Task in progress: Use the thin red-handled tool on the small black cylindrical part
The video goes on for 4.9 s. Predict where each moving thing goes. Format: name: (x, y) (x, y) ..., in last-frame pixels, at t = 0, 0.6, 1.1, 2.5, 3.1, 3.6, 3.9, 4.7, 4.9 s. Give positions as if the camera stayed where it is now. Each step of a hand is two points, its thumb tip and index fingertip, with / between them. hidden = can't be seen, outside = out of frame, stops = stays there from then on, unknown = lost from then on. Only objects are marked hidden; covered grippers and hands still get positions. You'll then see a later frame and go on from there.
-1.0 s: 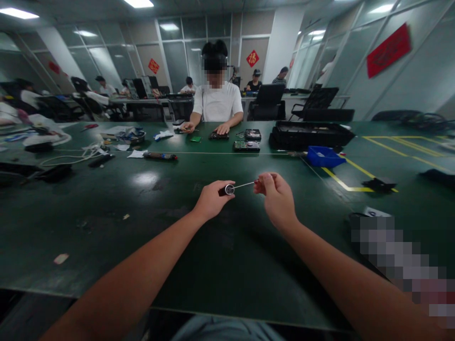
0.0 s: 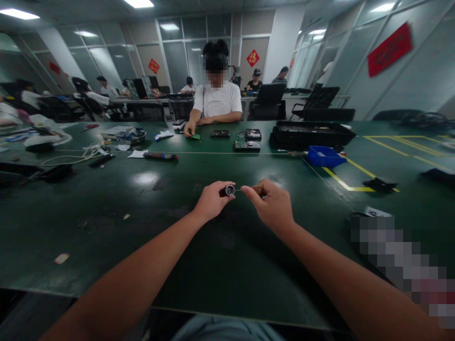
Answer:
thin red-handled screwdriver: (251, 190) (248, 187) (255, 182) (258, 183) (247, 189) (248, 189) (247, 189) (259, 189) (256, 192)
small round black and silver insert: (230, 190) (228, 190) (230, 189) (230, 190) (229, 191) (228, 189) (229, 191) (246, 210) (246, 210)
right hand: (245, 187)/(255, 196) (251, 184)/(248, 181) (263, 174)/(258, 178) (268, 172)/(262, 179) (251, 184)/(248, 184) (251, 186)/(248, 185) (247, 188)/(244, 186) (257, 180)/(255, 181) (253, 189)/(248, 189)

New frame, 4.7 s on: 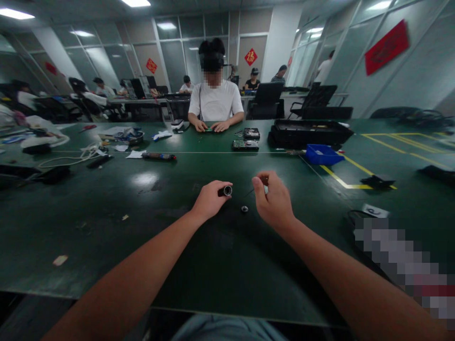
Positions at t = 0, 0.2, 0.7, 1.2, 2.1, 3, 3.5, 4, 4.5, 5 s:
black cylindrical part with silver rim: (225, 191) (225, 191) (226, 192) (228, 193) (232, 200) (223, 188) stops
thin red-handled screwdriver: (257, 188) (254, 191) (248, 203) (248, 197) (247, 193) (246, 186) (246, 184) (246, 185) stops
small round black and silver insert: (245, 209) (245, 209) (244, 208) (233, 194) (235, 200) (225, 187) stops
left hand: (229, 196)/(233, 184) (230, 197)/(233, 185) (231, 198)/(235, 186) (234, 199)/(238, 189) (238, 204)/(245, 196) (229, 193)/(229, 181) stops
right hand: (255, 179)/(253, 180) (252, 188)/(246, 188) (246, 211)/(243, 209) (240, 196)/(232, 194) (239, 198)/(241, 187) (250, 183)/(248, 176) (248, 183)/(245, 180) (248, 183)/(246, 181) (240, 188)/(253, 198) (245, 187)/(241, 183)

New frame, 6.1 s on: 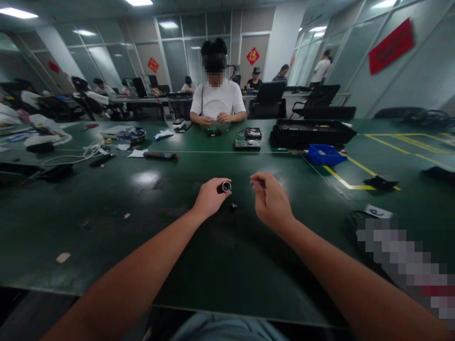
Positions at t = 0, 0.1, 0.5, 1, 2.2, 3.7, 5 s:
black cylindrical part with silver rim: (224, 188) (224, 187) (225, 188) (229, 192) (233, 201) (227, 188) (227, 190)
thin red-handled screwdriver: (256, 183) (253, 190) (251, 194) (249, 197) (248, 196) (249, 188) (248, 189)
small round black and silver insert: (234, 206) (234, 206) (233, 207) (234, 193) hidden (229, 187) (229, 188)
left hand: (229, 193)/(231, 181) (229, 193)/(231, 181) (229, 193)/(232, 182) (234, 197)/(238, 188) (238, 204)/(248, 198) (233, 194)/(234, 181) (233, 195)/(235, 183)
right hand: (257, 183)/(250, 179) (250, 190)/(242, 188) (233, 207)/(233, 208) (239, 196)/(236, 195) (242, 197)/(241, 191) (245, 187)/(243, 184) (245, 188)/(243, 186)

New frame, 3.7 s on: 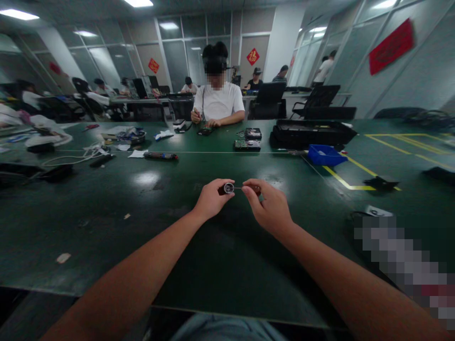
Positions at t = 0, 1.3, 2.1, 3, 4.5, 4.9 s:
small round black and silver insert: (229, 188) (229, 189) (227, 188) (228, 188) (235, 209) (235, 209)
right hand: (245, 187)/(243, 185) (245, 189)/(243, 187) (263, 175)/(257, 177) (243, 187)/(252, 195) (255, 183)/(252, 183) (250, 191)/(243, 191)

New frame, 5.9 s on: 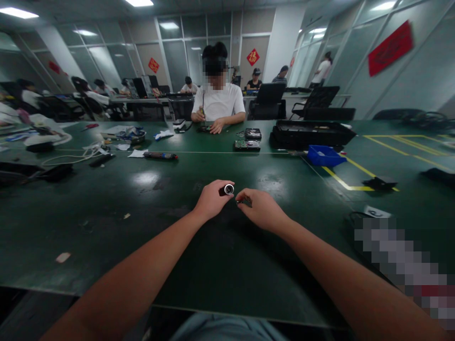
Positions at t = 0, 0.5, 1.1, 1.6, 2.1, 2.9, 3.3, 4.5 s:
black cylindrical part with silver rim: (227, 190) (231, 195) (233, 199) (234, 200) (231, 194) (225, 189) stops
thin red-handled screwdriver: (246, 201) (249, 197) (248, 192) (247, 194) (253, 185) (249, 186) (250, 191) (253, 184)
small round black and silver insert: (237, 199) (236, 194) (236, 199) (235, 196) (234, 194) (227, 188) stops
left hand: (231, 195)/(234, 184) (237, 199)/(242, 191) (237, 202)/(246, 195) (239, 205)/(245, 198) (235, 199)/(240, 189) (231, 194)/(232, 182) stops
right hand: (241, 204)/(236, 201) (241, 196)/(236, 193) (239, 198)/(241, 188) (243, 197)/(240, 193) (250, 187)/(244, 179) (251, 185)/(247, 181) (242, 189)/(248, 195) (258, 178)/(254, 180)

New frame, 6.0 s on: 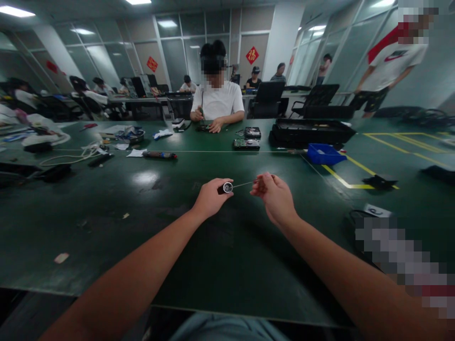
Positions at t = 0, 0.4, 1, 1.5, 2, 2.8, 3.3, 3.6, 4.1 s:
thin red-handled screwdriver: (255, 182) (249, 184) (250, 190) (245, 185) (253, 181) (250, 191) (245, 189) (249, 184) (252, 182)
right hand: (264, 171)/(257, 177) (252, 180)/(249, 180) (242, 188)/(248, 192) (249, 183)/(246, 182) (259, 174)/(255, 177) (240, 188)/(253, 198) (243, 189)/(240, 189) (254, 178)/(249, 179) (259, 175)/(254, 177)

